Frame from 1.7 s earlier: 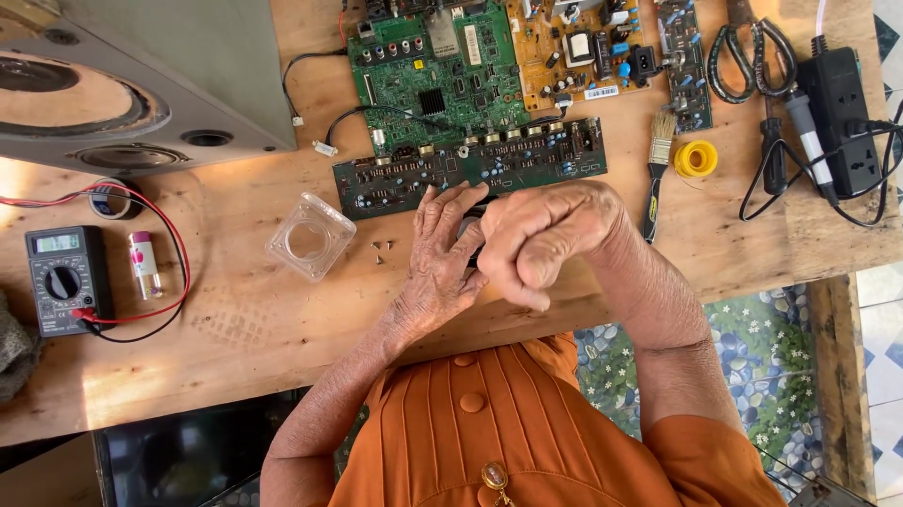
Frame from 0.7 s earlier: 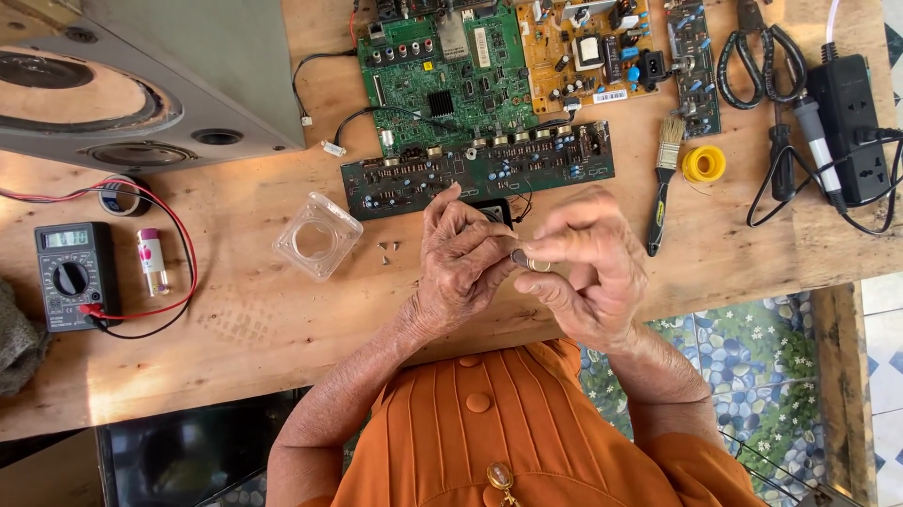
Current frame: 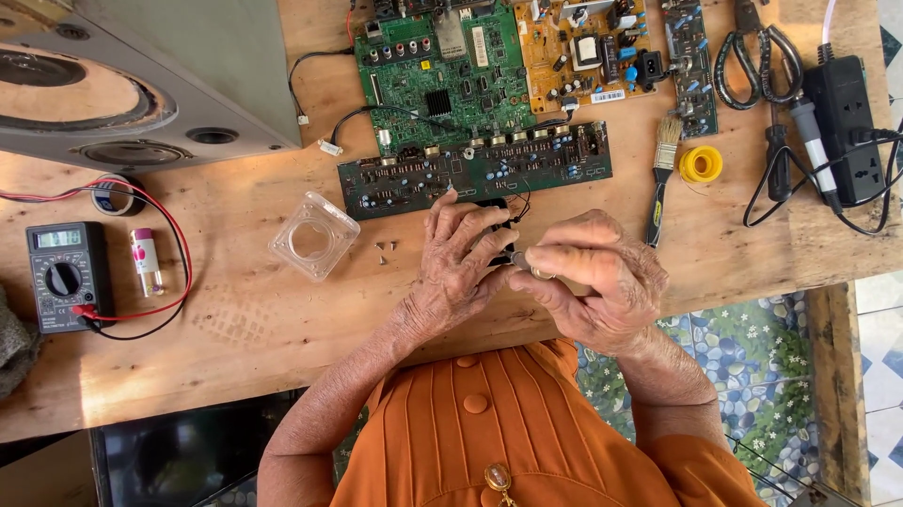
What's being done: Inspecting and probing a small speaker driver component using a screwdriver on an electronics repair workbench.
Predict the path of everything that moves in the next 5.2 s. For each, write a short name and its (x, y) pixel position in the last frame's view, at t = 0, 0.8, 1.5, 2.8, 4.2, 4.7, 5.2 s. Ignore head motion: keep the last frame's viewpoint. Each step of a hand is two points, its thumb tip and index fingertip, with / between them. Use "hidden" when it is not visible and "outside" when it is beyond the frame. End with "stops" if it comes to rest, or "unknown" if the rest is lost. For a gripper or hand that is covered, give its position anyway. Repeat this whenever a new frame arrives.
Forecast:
left hand: (526, 269)/(513, 237) (521, 259)/(514, 237) (523, 260)/(510, 244) (523, 259)/(506, 248) (506, 252)/(501, 251) stops
right hand: (521, 278)/(531, 254) (516, 273)/(511, 254) (524, 262)/(529, 231) (519, 264)/(520, 241) (544, 265)/(541, 245) (530, 274)/(546, 243) (530, 276)/(535, 250)

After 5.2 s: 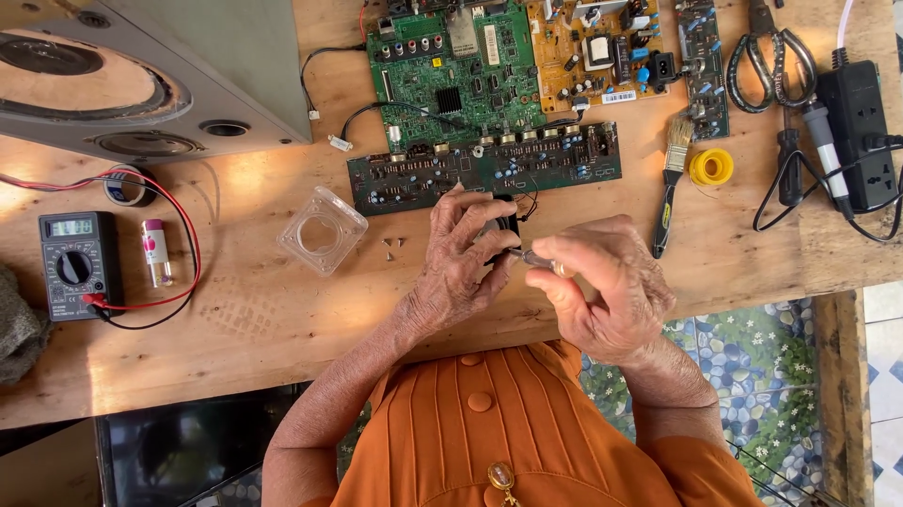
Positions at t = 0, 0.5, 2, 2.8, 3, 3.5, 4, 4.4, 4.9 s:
clear-handled tester screwdriver: (535, 259) (527, 259) (574, 261) (575, 298) (579, 318) (569, 317) (570, 299) (597, 260) (563, 250)
small speaker driver in black square housing: (501, 227) (500, 228) (497, 226) (484, 237) stops
left hand: (519, 251)/(512, 251) (519, 250)/(508, 251) (520, 246)/(504, 242) (403, 239)/(400, 245) (397, 245)/(392, 237) (382, 245)/(382, 254) (399, 243)/(395, 252) (468, 266)/(447, 217) (480, 263)/(465, 215)
right hand: (537, 272)/(544, 246) (535, 262)/(540, 229) (612, 270)/(629, 261) (599, 287)/(605, 276) (607, 295)/(616, 288) (609, 295)/(615, 281) (610, 285)/(618, 275) (579, 276)/(564, 273) (527, 280)/(512, 277)

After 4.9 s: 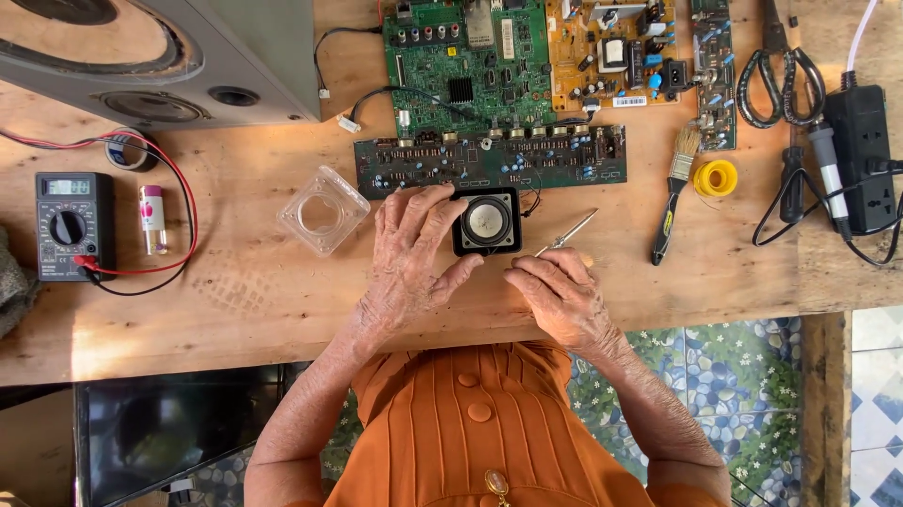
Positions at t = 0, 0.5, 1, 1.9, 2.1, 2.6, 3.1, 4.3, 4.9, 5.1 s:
right hand: (523, 274)/(508, 270) (522, 252)/(522, 226) (508, 265)/(512, 223) (526, 250)/(528, 219) (524, 250)/(527, 222) (521, 249)/(520, 227) (518, 242)/(516, 218) (502, 250)/(504, 192) stops

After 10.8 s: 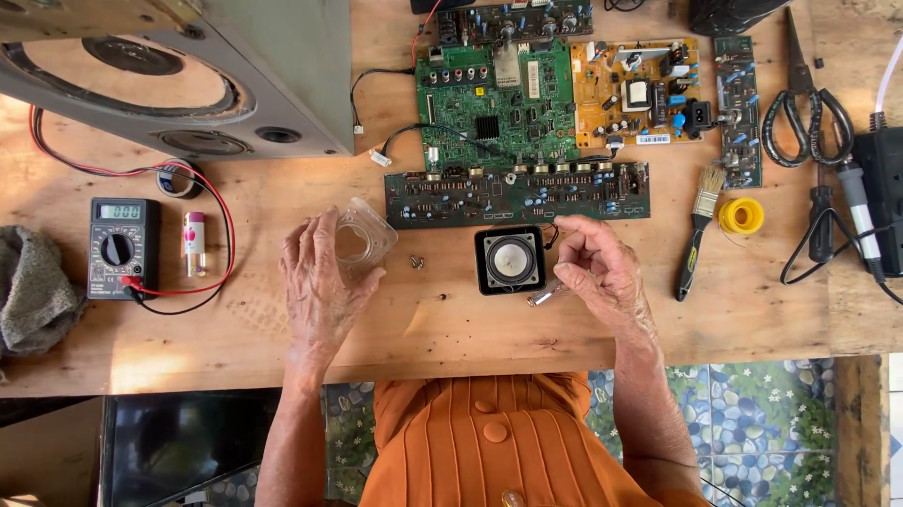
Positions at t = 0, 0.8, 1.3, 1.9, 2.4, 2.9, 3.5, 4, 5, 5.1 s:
clear square plastic speaker cover: (356, 239) (491, 256) (531, 257) (523, 256) (522, 253) (525, 253) (526, 258) stops
left hand: (379, 275)/(333, 211) (489, 292)/(461, 236) (514, 299)/(528, 225) (516, 299)/(511, 206) (512, 297)/(518, 209) (513, 295)/(521, 208) (516, 297)/(524, 216) (517, 305)/(529, 222) (512, 309)/(504, 211) (507, 307)/(490, 216)
right hand: (560, 265)/(562, 222) (541, 249)/(534, 212) (552, 228)/(544, 211) (545, 220)/(538, 209) (549, 217)/(540, 207) (550, 218)/(542, 208) stops

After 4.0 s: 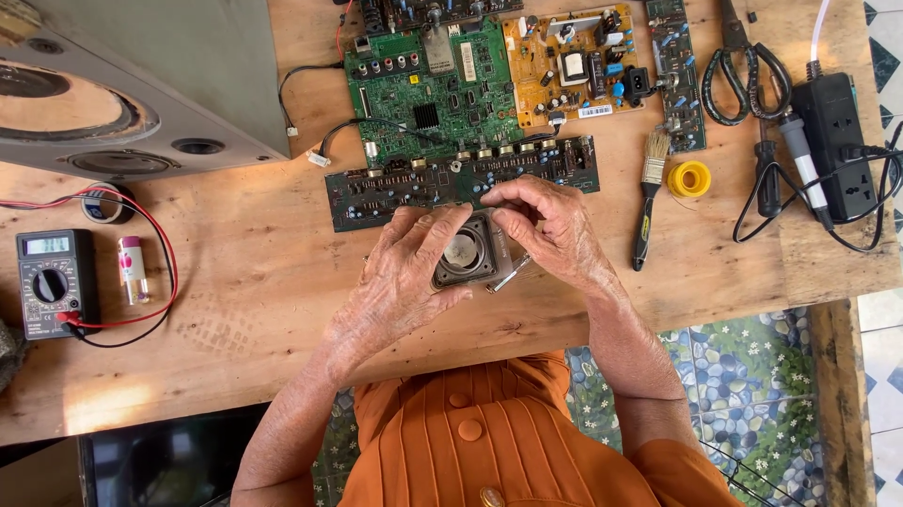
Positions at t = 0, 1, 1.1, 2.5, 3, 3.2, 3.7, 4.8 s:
left hand: (471, 295)/(470, 210) (468, 300)/(444, 202) (462, 298)/(432, 208) (453, 296)/(428, 214) (467, 303)/(430, 220) stops

